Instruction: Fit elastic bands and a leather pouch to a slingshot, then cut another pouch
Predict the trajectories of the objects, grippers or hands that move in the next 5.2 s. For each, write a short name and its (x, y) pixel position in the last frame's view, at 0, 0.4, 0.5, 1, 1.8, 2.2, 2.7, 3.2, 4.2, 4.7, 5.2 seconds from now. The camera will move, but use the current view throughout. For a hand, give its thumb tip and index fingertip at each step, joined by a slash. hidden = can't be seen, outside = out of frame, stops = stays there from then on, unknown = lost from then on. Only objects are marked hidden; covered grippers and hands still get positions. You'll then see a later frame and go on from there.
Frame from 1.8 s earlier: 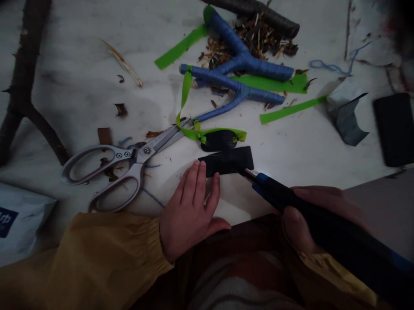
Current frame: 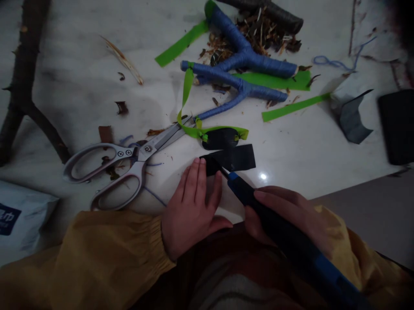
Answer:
black and blue utility knife: hidden (296, 231) (303, 234) (321, 232) (304, 218) (317, 219) hidden hidden (309, 236) (322, 233) (343, 223)
left hand: (234, 222)/(219, 172) (235, 223)/(221, 173) (234, 224)/(220, 173) (232, 222)/(219, 173) (235, 224)/(220, 173) (234, 223)/(220, 173) (233, 221)/(220, 173) (233, 222)/(220, 173) (234, 223)/(214, 178) stops

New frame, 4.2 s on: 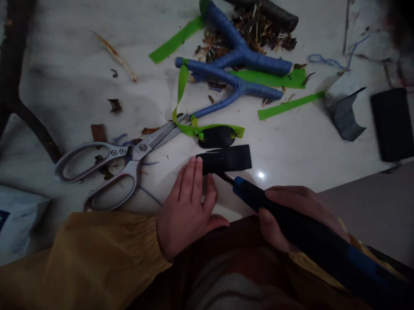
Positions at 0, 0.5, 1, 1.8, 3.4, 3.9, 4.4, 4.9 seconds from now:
black and blue utility knife: (303, 232) (316, 229) (337, 219) hidden (326, 228) (329, 224) (332, 223) (335, 223)
right hand: (258, 207)/(263, 194) (269, 206)/(280, 192) (287, 205)/(299, 188) unknown

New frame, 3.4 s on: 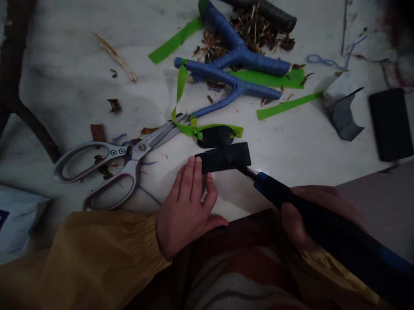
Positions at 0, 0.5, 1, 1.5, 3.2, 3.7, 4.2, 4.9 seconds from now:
black and blue utility knife: (323, 226) (326, 222) (329, 222) (332, 222) (339, 208) (300, 215) (308, 217) (318, 220)
right hand: (275, 207)/(288, 191) (281, 201)/(296, 187) unknown

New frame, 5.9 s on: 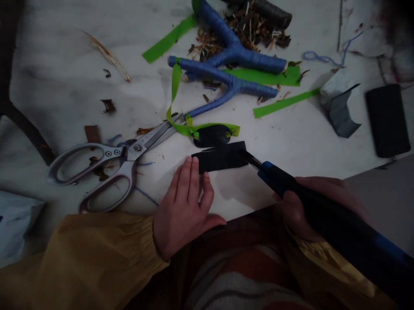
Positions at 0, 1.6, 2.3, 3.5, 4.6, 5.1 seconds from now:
black and blue utility knife: (327, 219) hidden (356, 152) hidden hidden hidden
black leather strip: (220, 158) (220, 158) (220, 158) (219, 159) outside hidden
gray-handled metal scissors: (135, 149) (135, 149) (132, 151) hidden (184, 210) (218, 212)
left hand: (227, 219)/(206, 175) (228, 238)/(224, 206) (106, 175)/(107, 155) unknown
right hand: (278, 197)/(292, 178) (302, 196)/(363, 199) (295, 132)/(273, 125) (235, 159)/(240, 152) unknown

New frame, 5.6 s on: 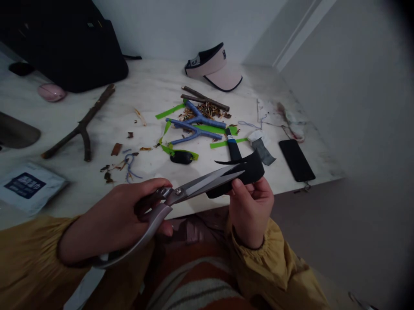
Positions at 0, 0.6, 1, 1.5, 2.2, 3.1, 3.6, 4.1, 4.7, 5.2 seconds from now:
black leather strip: (235, 175) (234, 179) (232, 179) (233, 179) (230, 180) (231, 177) (227, 178) (226, 181) stops
right hand: (233, 180)/(241, 175) (232, 183)/(241, 178) (229, 184)/(239, 175) (232, 181)/(235, 180) (227, 181)/(230, 181) (227, 180)/(231, 179) (222, 182)/(227, 176) (225, 182)/(229, 175) (228, 178)/(227, 176) (228, 178)/(226, 177)

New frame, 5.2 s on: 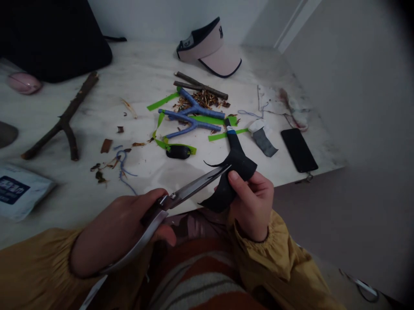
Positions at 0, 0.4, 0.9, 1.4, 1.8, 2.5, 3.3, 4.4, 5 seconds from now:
black leather strip: (228, 179) (229, 180) (230, 180) (227, 179) (225, 176) (242, 163) (212, 162) (207, 166) (232, 165)
gray-handled metal scissors: (173, 198) (174, 198) (174, 197) (176, 193) (172, 200) (160, 198) (146, 157) (169, 149) (160, 183)
left hand: (167, 218)/(167, 214) (173, 240)/(168, 198) (175, 237)/(169, 194) (177, 232)/(169, 189) (162, 246)/(169, 209) (158, 229)/(156, 199) (160, 171)/(156, 165) (186, 175)/(177, 158) (171, 207)/(163, 178)
right hand: (229, 175)/(226, 174) (229, 174)/(227, 170) (230, 173)/(230, 173) (228, 172)/(228, 172) (225, 172)/(224, 169) (247, 155)/(245, 159) (219, 160)/(217, 150) (202, 175)/(216, 153) (213, 173)/(234, 154)

